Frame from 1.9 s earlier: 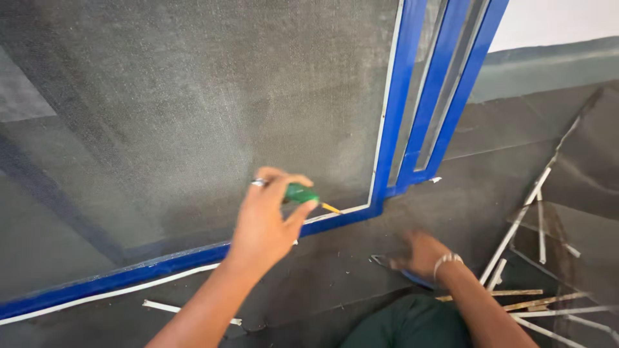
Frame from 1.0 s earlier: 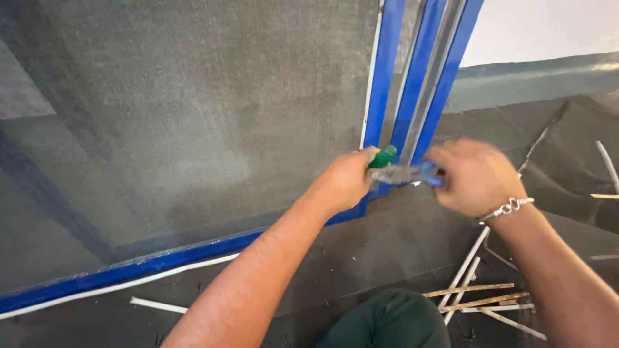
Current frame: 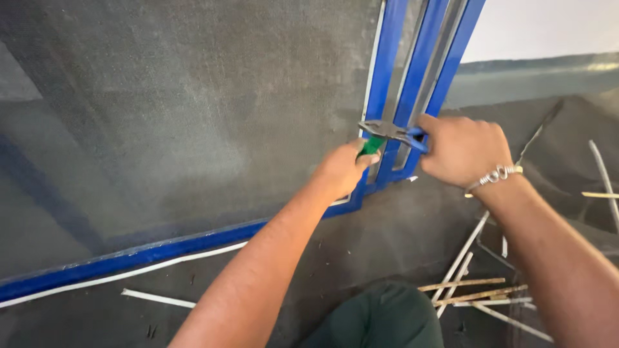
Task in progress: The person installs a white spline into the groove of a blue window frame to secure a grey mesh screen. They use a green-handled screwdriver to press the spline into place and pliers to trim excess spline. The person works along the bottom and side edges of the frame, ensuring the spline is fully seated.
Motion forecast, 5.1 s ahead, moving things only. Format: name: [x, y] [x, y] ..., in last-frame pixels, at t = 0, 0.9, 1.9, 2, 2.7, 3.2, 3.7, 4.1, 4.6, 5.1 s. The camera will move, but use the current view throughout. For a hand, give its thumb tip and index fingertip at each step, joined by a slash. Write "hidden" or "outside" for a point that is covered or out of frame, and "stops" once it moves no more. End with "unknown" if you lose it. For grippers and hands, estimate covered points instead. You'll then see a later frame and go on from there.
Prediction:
green-handled screwdriver with yellow shaft: [366, 153] [329, 184] [367, 246] [367, 247] [378, 232] [382, 197] [375, 225] [377, 222] [369, 224] [359, 207]
blue-handled pliers: [399, 134] [387, 248] stops
left hand: [374, 159]/[371, 153] [272, 226]/[272, 214] [276, 231]/[272, 213] [278, 232]/[273, 214] [279, 231]/[274, 210] stops
right hand: [420, 154]/[425, 143] [331, 153]/[341, 156] [392, 278]/[389, 262] [395, 277]/[391, 263] [404, 244]/[397, 238] [414, 196]/[417, 192] [402, 237]/[397, 233] [401, 234]/[398, 227] [390, 234]/[386, 229] [367, 203]/[363, 195]

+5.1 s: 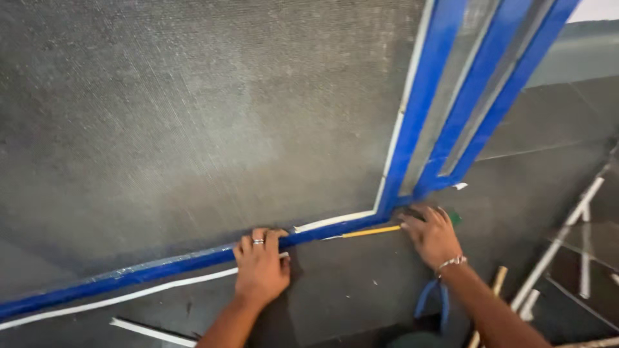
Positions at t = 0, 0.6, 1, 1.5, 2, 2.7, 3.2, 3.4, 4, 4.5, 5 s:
green-handled screwdriver with yellow shaft: [397, 228] [421, 233] [414, 224] [394, 254] [493, 219] [415, 203] stops
short white spline piece: [334, 220] [334, 220] [334, 220] [334, 220] [334, 220] [381, 171] [330, 218] [336, 215] [334, 213] [340, 203] [341, 203]
left hand: [286, 260]/[282, 233] [282, 261]/[277, 234] [281, 263]/[276, 234] [281, 262]/[275, 235] [299, 238]/[288, 227] [391, 182]/[384, 166] [306, 220]/[306, 222] [320, 214]/[312, 215] [318, 204]/[320, 211] [326, 198]/[328, 197] [330, 194]/[328, 196]
right hand: [408, 224]/[402, 213] [448, 248]/[427, 226] [440, 239]/[417, 220] [414, 268]/[406, 263] [455, 230]/[459, 228] [392, 213]/[391, 199] [387, 207]/[389, 199] stops

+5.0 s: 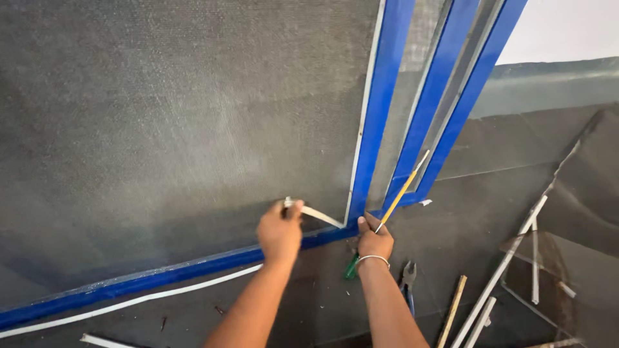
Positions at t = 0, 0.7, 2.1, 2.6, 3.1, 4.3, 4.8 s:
green-handled screwdriver with yellow shaft: [388, 215] [388, 214] [389, 215] [113, 113] hidden hidden outside
blue window frame with grey mesh screen: [192, 137] [192, 137] [192, 137] [192, 137] outside outside [138, 84]
short white spline piece: [316, 214] [308, 231] [259, 279] [229, 289] stops
left hand: [303, 202]/[302, 204] [281, 231]/[285, 236] [235, 284]/[218, 268] [67, 325]/[70, 314] [30, 308]/[45, 301] unknown
right hand: [359, 217]/[363, 213] [360, 218]/[363, 215] [363, 215]/[369, 210] [120, 123]/[130, 108] unknown

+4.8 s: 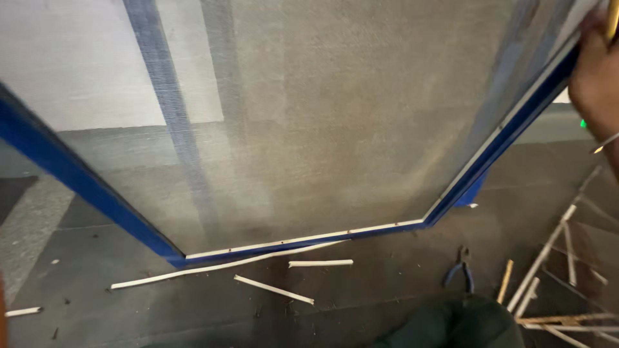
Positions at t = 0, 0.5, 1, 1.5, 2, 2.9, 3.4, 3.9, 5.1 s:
green-handled screwdriver with yellow shaft: [611, 24] [560, 113] [412, 247] [346, 280] [350, 226] [350, 224] [349, 224] [336, 223] hidden
blue window frame with grey mesh screen: [305, 111] [306, 126] [293, 145] stops
right hand: [567, 21]/[575, 33] [547, 86]/[535, 94] [403, 241]/[400, 247] [370, 296]/[365, 278] [364, 231]/[364, 221] [364, 226]/[365, 217] [366, 226]/[368, 217] [344, 218]/[342, 211] [268, 168]/[280, 163]

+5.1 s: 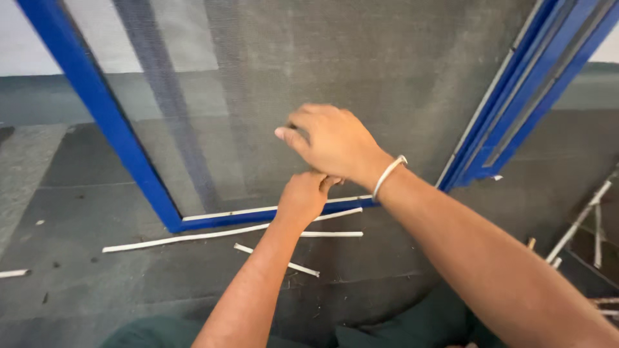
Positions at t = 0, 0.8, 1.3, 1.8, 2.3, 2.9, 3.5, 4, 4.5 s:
green-handled screwdriver with yellow shaft: hidden [322, 159] [326, 154] [327, 151] [325, 149] [326, 144] [327, 145] [331, 203] [334, 257]
blue-handled pliers: hidden [481, 235] [534, 87] [457, 76] [351, 129] [397, 145] [401, 251] stops
left hand: [336, 175]/[338, 177] [344, 155]/[334, 162] [343, 152]/[336, 160] [344, 153]/[336, 161] [343, 150]/[336, 159] [342, 145]/[335, 157] [346, 144]/[340, 153] [303, 199]/[310, 168] [296, 198]/[312, 165]
right hand: [271, 129]/[286, 123] [445, 235]/[455, 236] [465, 125]/[476, 105] [398, 120]/[402, 101] [388, 129]/[386, 118] [397, 163]/[403, 157] [323, 111]/[323, 101] [318, 191]/[315, 185] [334, 320]/[327, 307]

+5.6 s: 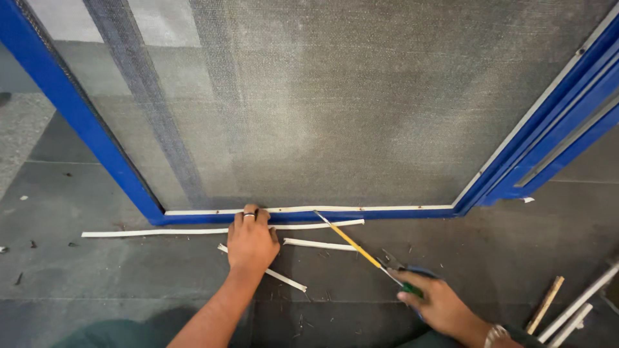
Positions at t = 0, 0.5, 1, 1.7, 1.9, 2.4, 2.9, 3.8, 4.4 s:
green-handled screwdriver with yellow shaft: [375, 263] [387, 225] [384, 240] [383, 225] [383, 216] [376, 229] [373, 235] [362, 219] [356, 219]
left hand: [272, 230]/[265, 215] [281, 240]/[267, 213] [280, 239]/[270, 213] [281, 236]/[270, 218] [283, 236]/[271, 220] [280, 238]/[270, 221] [281, 239]/[272, 222] [175, 215]/[139, 213] [151, 225]/[120, 208]
right hand: [397, 287]/[385, 259] [425, 239]/[415, 227] [412, 266]/[402, 247] [408, 239]/[400, 225] [409, 227]/[406, 221] [398, 242]/[394, 235] [395, 249]/[385, 230] [393, 235]/[384, 216] [387, 232]/[373, 213]

